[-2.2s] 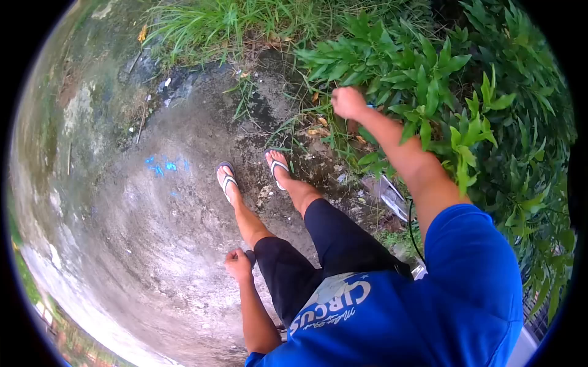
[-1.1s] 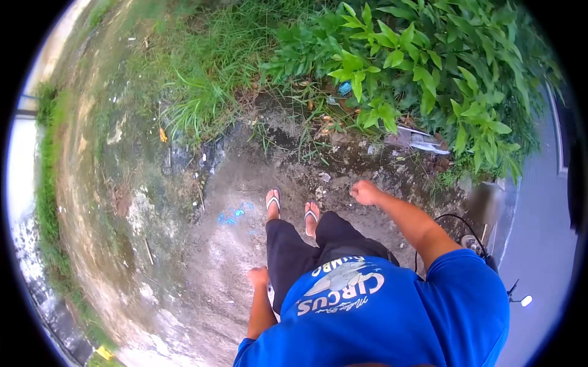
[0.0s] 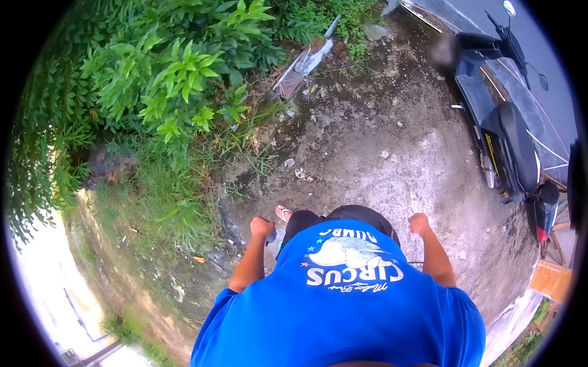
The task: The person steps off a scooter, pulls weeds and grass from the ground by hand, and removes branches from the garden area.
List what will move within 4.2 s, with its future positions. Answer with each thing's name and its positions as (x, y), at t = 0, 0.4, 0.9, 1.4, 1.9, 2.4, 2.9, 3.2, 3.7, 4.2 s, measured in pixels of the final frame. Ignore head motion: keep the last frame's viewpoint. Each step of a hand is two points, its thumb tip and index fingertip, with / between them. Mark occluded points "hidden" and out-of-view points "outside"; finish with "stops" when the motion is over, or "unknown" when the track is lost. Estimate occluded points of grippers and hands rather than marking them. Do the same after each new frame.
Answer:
yellow and black handheld device: (270, 235) (287, 225) (290, 163) (292, 106) (315, 104) (299, 96) (298, 95) stops
left hand: (271, 222)/(265, 223) (290, 208)/(288, 208) (306, 148)/(296, 150) (315, 104)/(309, 105) (322, 107)/(314, 105) (304, 98)/(300, 96) stops
right hand: (409, 226)/(410, 225) (415, 255)/(416, 252) (420, 216)/(420, 214) (386, 94)/(389, 98) (330, 63)/(333, 65) (308, 73)/(315, 74) (303, 78)/(303, 80) (304, 73)/(304, 75) (286, 65)/(283, 63) (286, 67)/(286, 69)

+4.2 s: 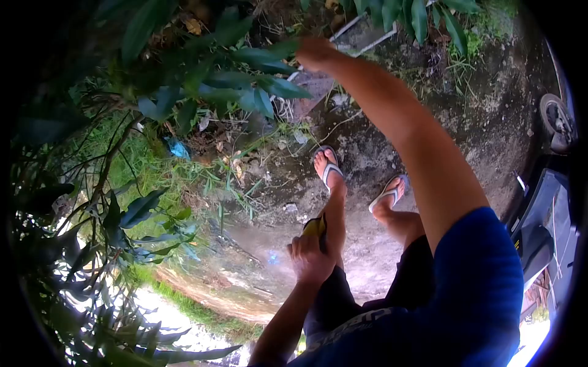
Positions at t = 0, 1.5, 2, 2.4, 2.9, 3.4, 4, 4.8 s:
yellow and black handheld device: (315, 229) (297, 232) (287, 227) (294, 230) (297, 235) (292, 241) (312, 250) (351, 276)
clump of long grass: hidden hidden hidden (241, 152) (235, 163) (239, 194) (230, 192) (460, 149)
left hand: (328, 245)/(319, 241) (310, 240)/(302, 243) (302, 239)/(294, 240) (306, 240)/(299, 238) (307, 242)/(301, 241) (304, 247)/(297, 245) (325, 255)/(318, 247) (362, 278)/(352, 275)
right hand: (305, 59)/(304, 59) (187, 117)/(184, 113) (199, 114)/(203, 113) (206, 110)/(215, 105) (233, 162)/(235, 161) (227, 177)/(226, 171) (223, 191)/(220, 186) (447, 175)/(450, 173)

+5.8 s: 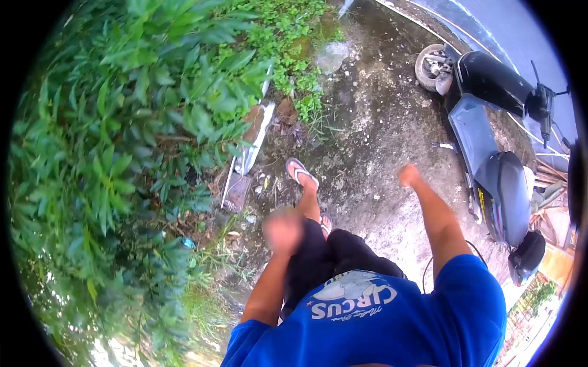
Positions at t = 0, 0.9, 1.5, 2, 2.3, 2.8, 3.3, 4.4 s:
yellow and black handheld device: hidden (283, 138) (301, 134) (298, 136) (295, 135) (292, 135) (294, 132) (295, 130)
leafy green weed: hidden (305, 79) (287, 88) (289, 92) (288, 88) hidden hidden hidden
left hand: (295, 217)/(288, 220) (290, 139)/(280, 142) (308, 135)/(299, 138) (303, 135)/(296, 139) (301, 135)/(294, 138) (299, 136)/(292, 139) (300, 131)/(294, 135) (301, 129)/(295, 133)
right hand: (403, 181)/(403, 179) (321, 93)/(321, 95) (286, 87)/(288, 88) (290, 89)/(292, 90) (282, 88)/(283, 91) (249, 88)/(250, 90) (262, 78)/(261, 81) (263, 50)/(263, 50)

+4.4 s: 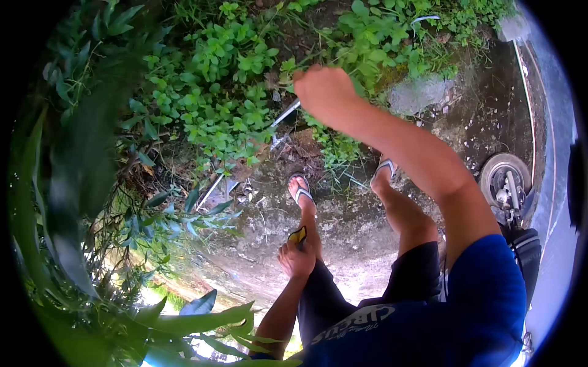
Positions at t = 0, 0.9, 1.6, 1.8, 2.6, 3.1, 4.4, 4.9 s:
yellow and black handheld device: (297, 238) (290, 224) (289, 224) (288, 223) (309, 227) (323, 239) (313, 283) (319, 275)
weed stalk with roots: hidden (250, 8) (247, 12) (270, 12) (364, 70) hidden hidden hidden
small grass tuft: hidden hidden hidden hidden hidden hidden (456, 40) (470, 28)
left hand: (304, 243)/(295, 243) (295, 228)/(287, 229) (295, 232)/(288, 232) (297, 231)/(288, 229) (311, 235)/(307, 237) (319, 244)/(317, 252) (307, 285)/(304, 294) (317, 275)/(309, 287)
right hand: (308, 88)/(309, 85) (260, 23)/(268, 10) (273, 12)/(277, 4) (294, 19)/(295, 13) (389, 95)/(382, 90) (404, 41)/(406, 44) (462, 44)/(458, 41) (478, 39)/(476, 34)

